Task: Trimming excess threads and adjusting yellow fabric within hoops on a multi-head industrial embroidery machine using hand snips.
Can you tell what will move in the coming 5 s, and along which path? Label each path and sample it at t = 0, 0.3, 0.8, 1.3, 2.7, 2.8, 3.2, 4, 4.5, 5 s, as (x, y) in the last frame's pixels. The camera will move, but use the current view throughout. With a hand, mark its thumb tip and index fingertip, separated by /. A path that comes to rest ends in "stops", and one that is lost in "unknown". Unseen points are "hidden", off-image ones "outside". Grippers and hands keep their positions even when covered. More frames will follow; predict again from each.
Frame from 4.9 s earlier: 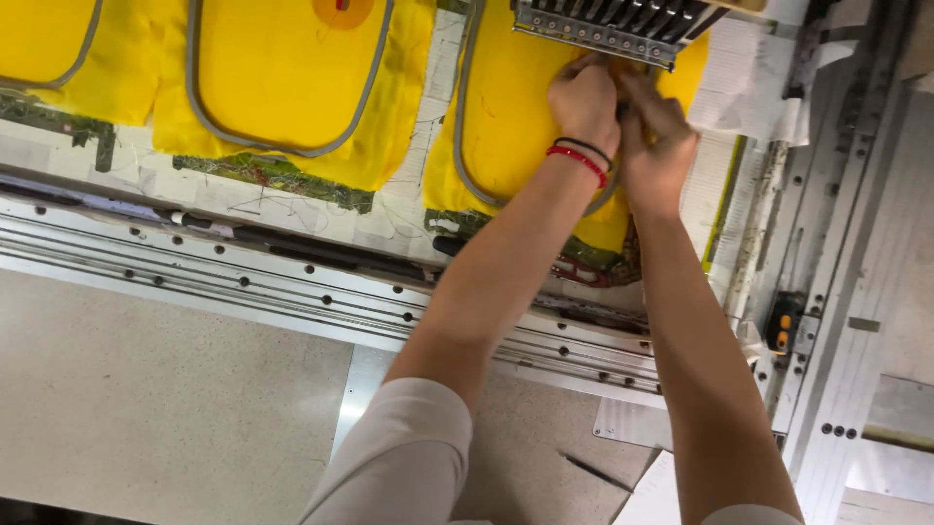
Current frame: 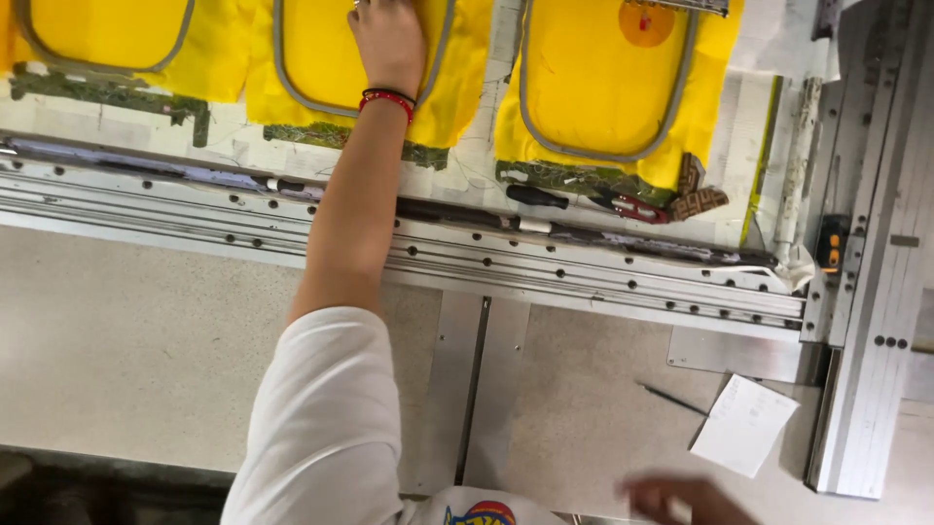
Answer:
red thread snips with patterned strap: (639, 210) (639, 210) (623, 219) (509, 141) (414, 140) (428, 190) (458, 190) (397, 6) (385, 30) (339, 225)
left hand: outside (393, 1)/outside outside outside (277, 140)/(270, 169) (249, 116)/(265, 129) outside outside (353, 6)/outside outside
right hand: (632, 524)/(616, 489) (534, 241)/(532, 204) (630, 214)/(618, 188) (494, 154)/(512, 123) (415, 147)/(412, 129) (426, 194)/(424, 166) (451, 196)/(465, 172) (405, 20)/outside (387, 41)/(391, 24) (344, 234)/(343, 209)

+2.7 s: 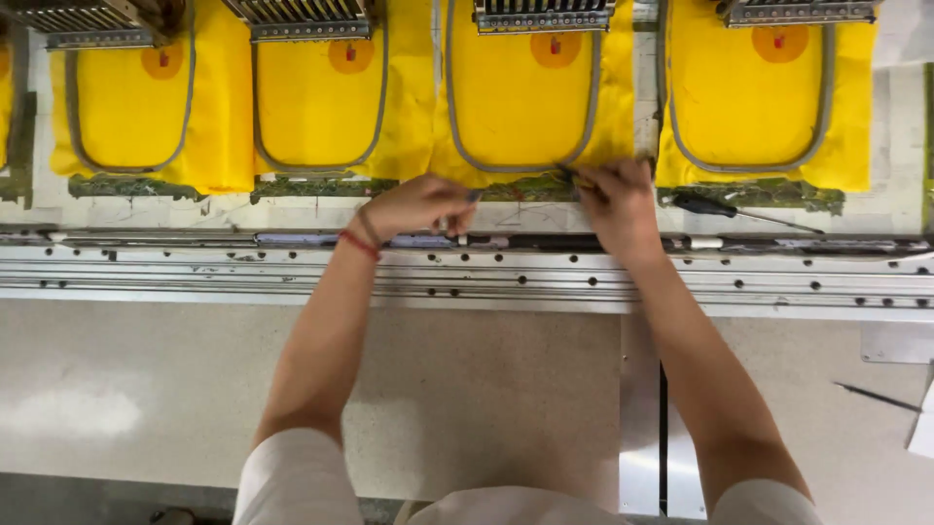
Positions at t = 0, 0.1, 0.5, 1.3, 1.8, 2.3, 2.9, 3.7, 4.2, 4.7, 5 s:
red thread snips with patterned strap: (582, 182) (601, 223) (634, 219) (544, 74) (537, 96) (525, 265) (523, 253) (528, 258) (339, 110) (345, 69) (347, 68)
left hand: (469, 202)/(463, 227) (451, 186)/(457, 195) (512, 54)/(509, 43) (495, 62)/(508, 52) (507, 82)/(515, 72) (297, 118)/(302, 111) (322, 58)/(324, 40) (336, 45)/(335, 52) (327, 68)/(304, 72) (333, 61)/(313, 72) (328, 59)/(319, 68)
right hand: (581, 188)/(581, 174) (596, 227)/(598, 203) (625, 225)/(641, 202) (550, 83)/(549, 61) (539, 104)/(541, 90) (527, 273)/(531, 251) (519, 260)/(529, 241) (524, 261)/(531, 243) (344, 119)/(341, 96) (355, 81)/(354, 64) (361, 84)/(356, 66)

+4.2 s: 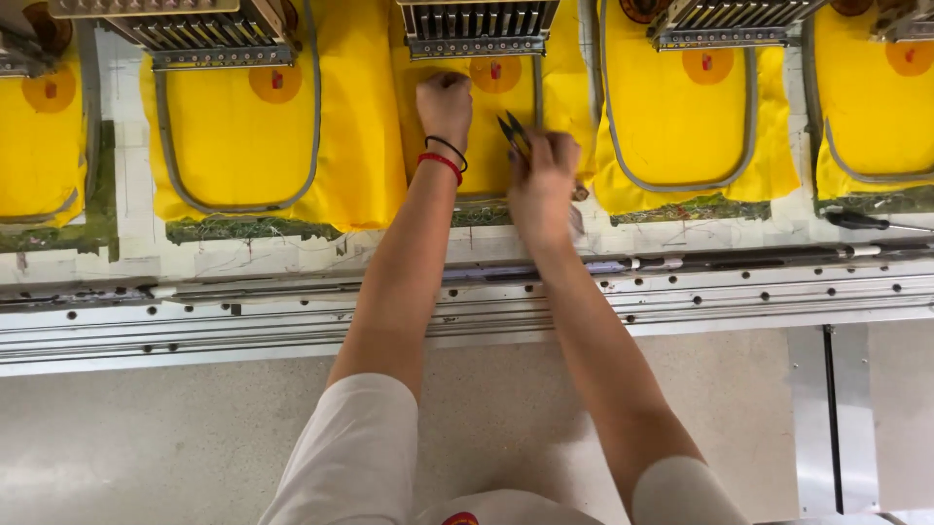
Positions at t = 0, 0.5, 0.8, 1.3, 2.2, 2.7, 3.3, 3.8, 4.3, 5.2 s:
red thread snips with patterned strap: (520, 143) (503, 95) (502, 93) (530, 203) (568, 278) (570, 273) (505, 93) (503, 86) (505, 83) (628, 299)
left hand: (461, 91)/(444, 98) (468, 84)/(454, 97) (467, 83)/(464, 93) (452, 48)/(462, 40) (476, 86)/(458, 51) (476, 126)/(474, 87) (476, 122)/(473, 85) (473, 121)/(475, 84) (474, 119)/(475, 84) (502, 189)/(515, 183)
right hand: (519, 151)/(524, 128) (511, 108)/(512, 89) (514, 110)/(510, 91) (537, 211)/(540, 191) (565, 288)/(576, 260) (568, 281)/(573, 255) (512, 106)/(514, 76) (510, 99)/(511, 71) (513, 95)/(510, 70) (629, 309)/(638, 285)

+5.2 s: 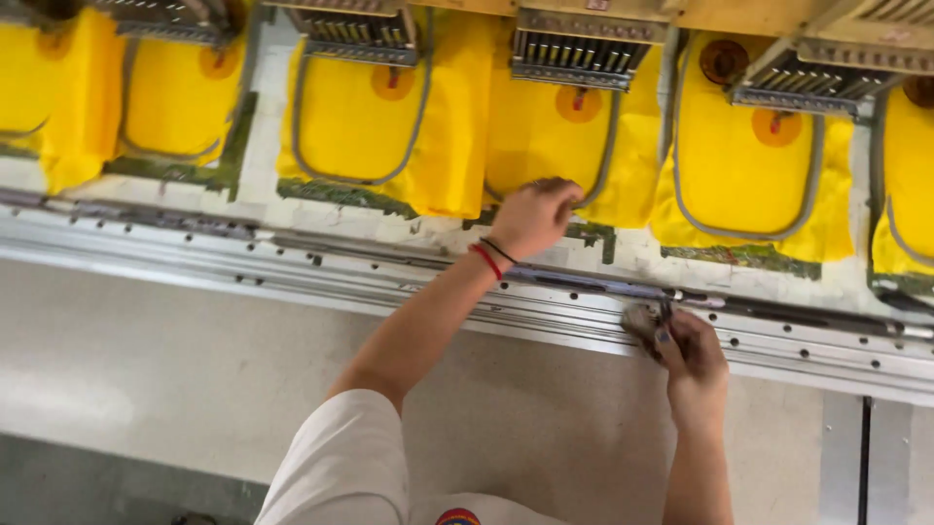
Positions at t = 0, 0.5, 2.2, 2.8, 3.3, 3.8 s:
red thread snips with patterned strap: (665, 324) (614, 338) hidden hidden (646, 416) (397, 101)
left hand: (566, 204)/(579, 200) (367, 276)/(358, 255) (241, 211)/(238, 191) (292, 180)/(277, 154) (395, 82)/(396, 80) (380, 79)/(388, 76)
right hand: (664, 333)/(677, 313) (609, 339)/(628, 325) unknown

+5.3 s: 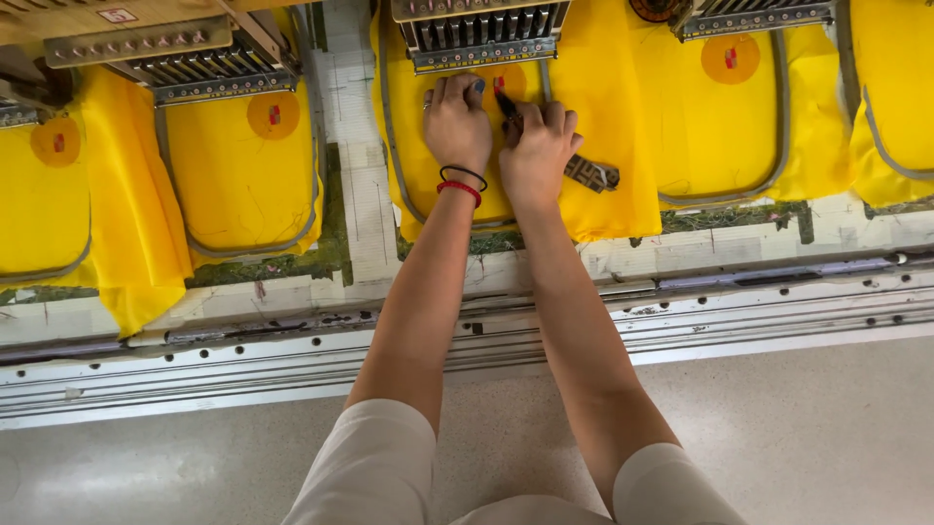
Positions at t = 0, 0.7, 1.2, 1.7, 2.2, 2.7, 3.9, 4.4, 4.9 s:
red thread snips with patterned strap: (511, 114) (508, 105) (515, 131) (587, 336) (473, 339) (421, 339) (334, 254) (250, 118) (290, 132)
left hand: (473, 90)/(478, 84) (468, 94)/(477, 87) (460, 99)/(470, 92) (389, 64)/(394, 54) (214, 182)/(208, 182) (286, 104)/(291, 99) (260, 138)/(264, 136) (229, 149)/(236, 143) (269, 122)/(266, 119)
right hand: (521, 137)/(519, 109) (520, 128)/(520, 102) (525, 133)/(517, 130) (579, 340)/(579, 327) (475, 345)/(477, 332) (420, 340)/(426, 333) (333, 252)/(329, 232) (259, 117)/(252, 111) (302, 142)/(295, 121)

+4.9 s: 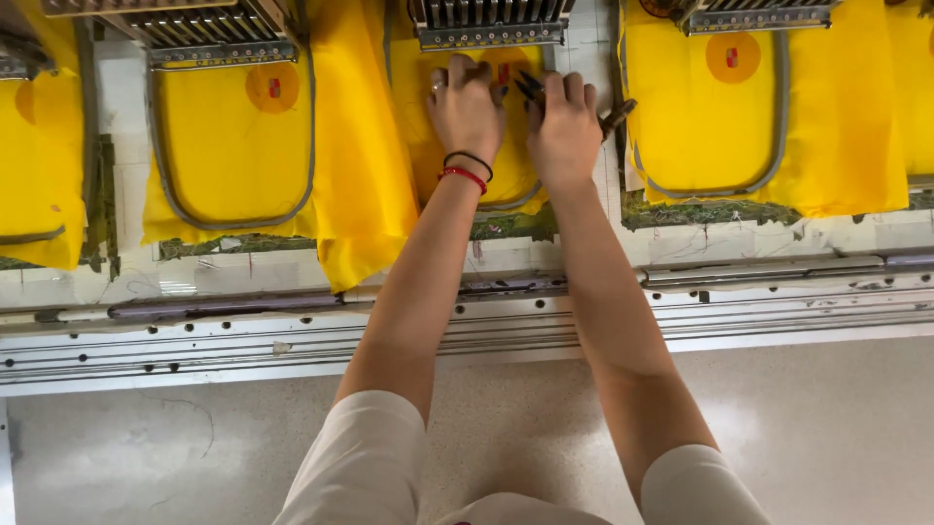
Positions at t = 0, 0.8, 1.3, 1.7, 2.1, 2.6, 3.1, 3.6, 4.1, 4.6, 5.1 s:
left hand: (494, 85)/(489, 82) (486, 103)/(481, 70) (477, 86)/(481, 78) (489, 108)/(489, 87) (488, 100)/(496, 97) (487, 92)/(491, 87) (482, 80)/(483, 85) (467, 111)/(490, 91) (477, 111)/(478, 82) (475, 119)/(490, 91) (484, 150)/(491, 122)
right hand: (539, 105)/(546, 81) (525, 106)/(527, 87) (530, 105)/(532, 83) (525, 104)/(527, 86) (523, 102)/(525, 82) (521, 100)/(525, 81) (525, 103)/(524, 81) (528, 101)/(526, 88) (533, 101)/(529, 82) (531, 120)/(523, 84) (525, 97)/(529, 81)

